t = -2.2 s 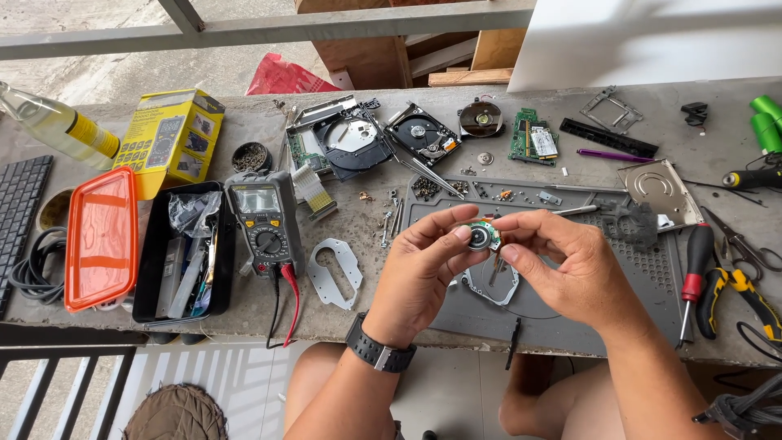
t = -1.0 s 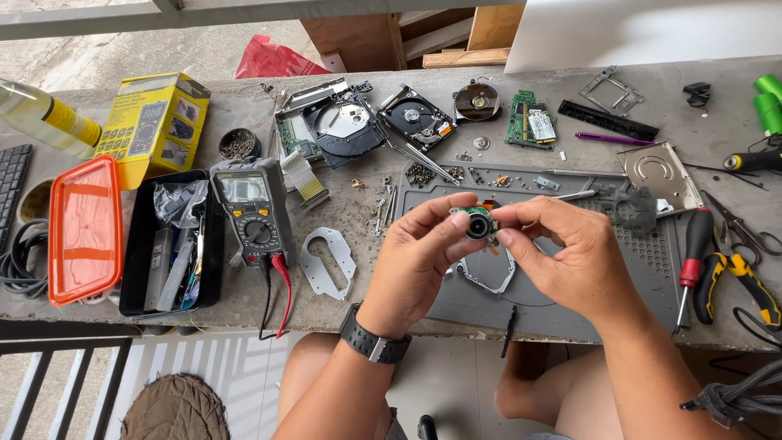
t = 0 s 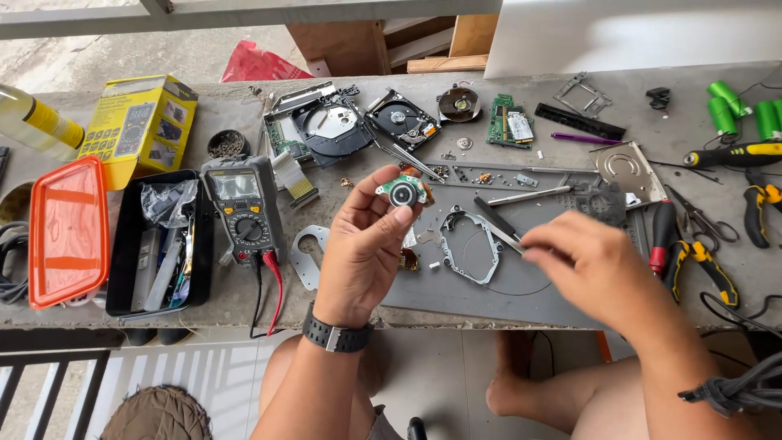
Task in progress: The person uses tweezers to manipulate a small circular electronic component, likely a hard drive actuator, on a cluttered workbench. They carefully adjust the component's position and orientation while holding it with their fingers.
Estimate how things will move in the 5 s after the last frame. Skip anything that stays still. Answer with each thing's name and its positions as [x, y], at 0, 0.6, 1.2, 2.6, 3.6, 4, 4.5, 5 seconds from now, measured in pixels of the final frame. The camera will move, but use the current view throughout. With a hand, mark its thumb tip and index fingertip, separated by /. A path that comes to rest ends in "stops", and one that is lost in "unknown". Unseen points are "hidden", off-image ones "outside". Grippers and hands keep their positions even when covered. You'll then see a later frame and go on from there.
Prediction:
small round spindle motor on green circuit board: [403, 193] [459, 221] [460, 217] [469, 218] stops
metal tweezers: [506, 240] [510, 241] [551, 191] [547, 220] [540, 234] stops
left hand: [406, 215]/[394, 172] [467, 247]/[452, 198] [463, 239]/[460, 198] [449, 219]/[466, 195] [453, 222]/[468, 202] stops
right hand: [530, 254]/[526, 244] [518, 251]/[509, 236] [542, 206]/[559, 182] [523, 225]/[538, 219] [517, 236]/[530, 229] stops

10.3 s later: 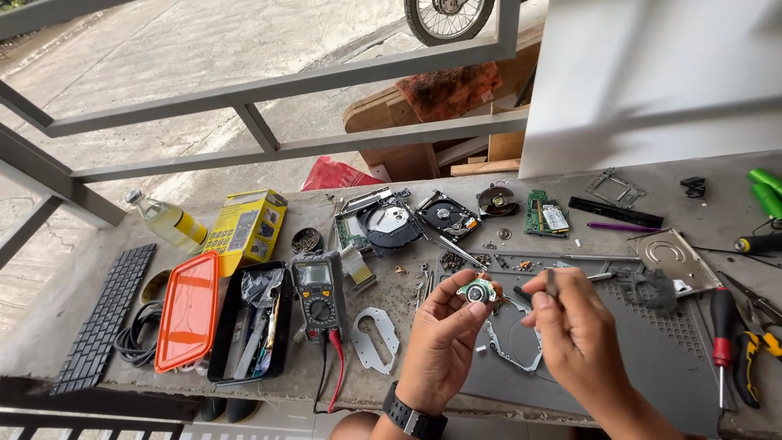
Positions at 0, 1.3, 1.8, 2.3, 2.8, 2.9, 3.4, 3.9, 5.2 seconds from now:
small round spindle motor on green circuit board: [478, 292] [480, 301] [482, 306] [491, 301] [483, 301] [480, 300] [484, 308] [488, 299] [494, 306]
metal tweezers: [551, 286] [522, 315] [518, 318] [530, 311] [527, 316] [524, 316] [527, 312] [529, 309] [543, 297]
left hand: [481, 308]/[472, 274] [468, 289]/[468, 276] [472, 291]/[470, 282] [480, 304]/[480, 282] [497, 315]/[484, 283] [495, 312]/[483, 282] [475, 295]/[482, 285] [486, 310]/[484, 278] [489, 308]/[491, 280]
right hand: [543, 297]/[527, 295] [497, 311]/[496, 302] [498, 323]/[485, 290] [507, 311]/[501, 286] [509, 313]/[496, 296] [509, 315]/[495, 300] [499, 316]/[505, 303] [511, 308]/[499, 287] [513, 308]/[507, 300]

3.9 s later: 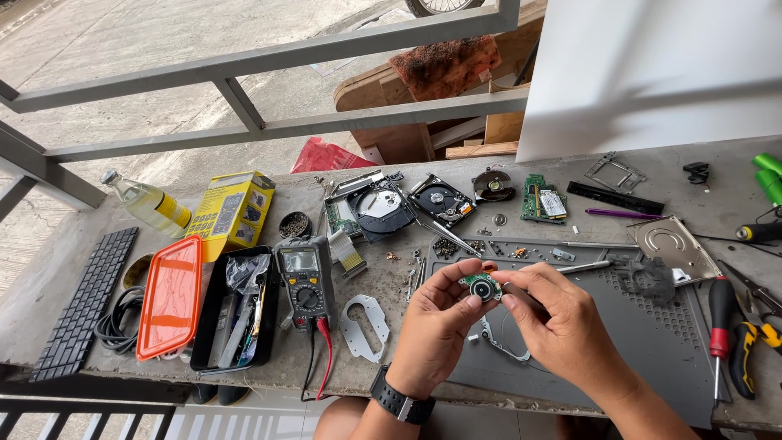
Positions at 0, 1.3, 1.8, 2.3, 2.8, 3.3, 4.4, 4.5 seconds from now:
small round spindle motor on green circuit board: [483, 288] [488, 295] [488, 293] [489, 297] [493, 293] [481, 292] [483, 295] [493, 301]
metal tweezers: [524, 298] [540, 286] [542, 285] [540, 288] [548, 284] [536, 295] [541, 291] [544, 289]
left hand: [480, 300]/[479, 266] [484, 297]/[486, 269] [506, 307]/[489, 281] [479, 284]/[483, 293] [504, 313]/[492, 292] [493, 295]/[482, 302] [495, 297]/[488, 306] [488, 293]/[492, 305]
right hand: [506, 297]/[494, 276] [508, 297]/[502, 289] [511, 294]/[503, 291] [510, 296]/[500, 290] [515, 291]/[507, 286] [506, 299]/[496, 297] [508, 301]/[503, 294] [510, 299]/[505, 294]

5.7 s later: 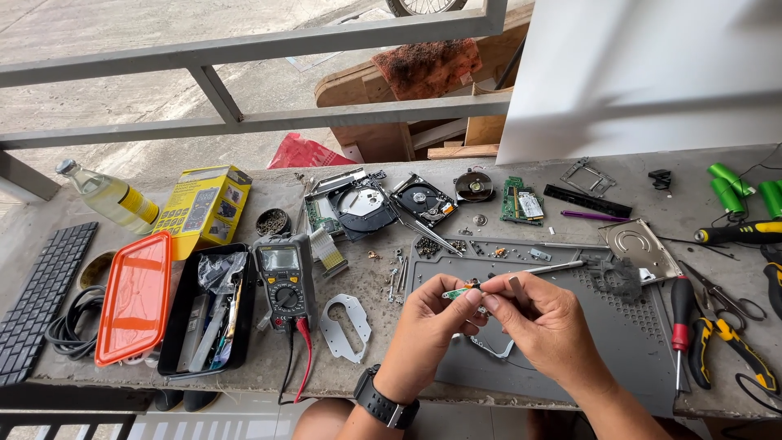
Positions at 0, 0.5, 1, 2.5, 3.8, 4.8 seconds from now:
metal tweezers: [518, 292] hidden hidden [512, 311] [490, 305] [497, 285]
left hand: [478, 294]/[469, 300] [450, 275]/[455, 284] [446, 275]/[451, 280] [455, 305]/[467, 296] [473, 314]/[459, 292] [454, 303]/[448, 264]
right hand: [487, 301]/[482, 295] [542, 317]/[523, 326] unknown

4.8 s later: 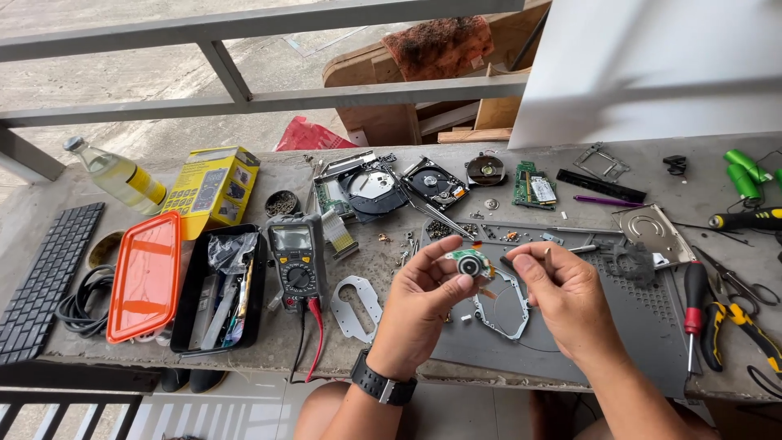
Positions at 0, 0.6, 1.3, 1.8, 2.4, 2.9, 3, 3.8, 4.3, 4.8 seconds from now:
small round spindle motor on green circuit board: [470, 264] [467, 261] [466, 264] [469, 266] [474, 263] [461, 267] [458, 267] [433, 311] stops
metal tweezers: [511, 264] [507, 276] [527, 266] [529, 263] [530, 264] [523, 268] [532, 263] [574, 253] [597, 243] [558, 256]
left hand: [469, 280]/[462, 243] [462, 272]/[459, 246] [460, 271]/[458, 250] [463, 273]/[460, 255] [479, 277]/[471, 252] [482, 280]/[468, 251] [480, 278]/[466, 249] [621, 418]/[617, 415] [528, 395]/[533, 375] [401, 375]/[413, 361]
right hand: [519, 260]/[506, 263] [485, 288]/[487, 289] [504, 278]/[496, 270] [512, 275]/[500, 270] [498, 272]/[493, 265] [498, 275]/[487, 272] [506, 269]/[496, 266] [550, 260]/[540, 257] [584, 247]/[561, 249] [565, 273]/[558, 251]

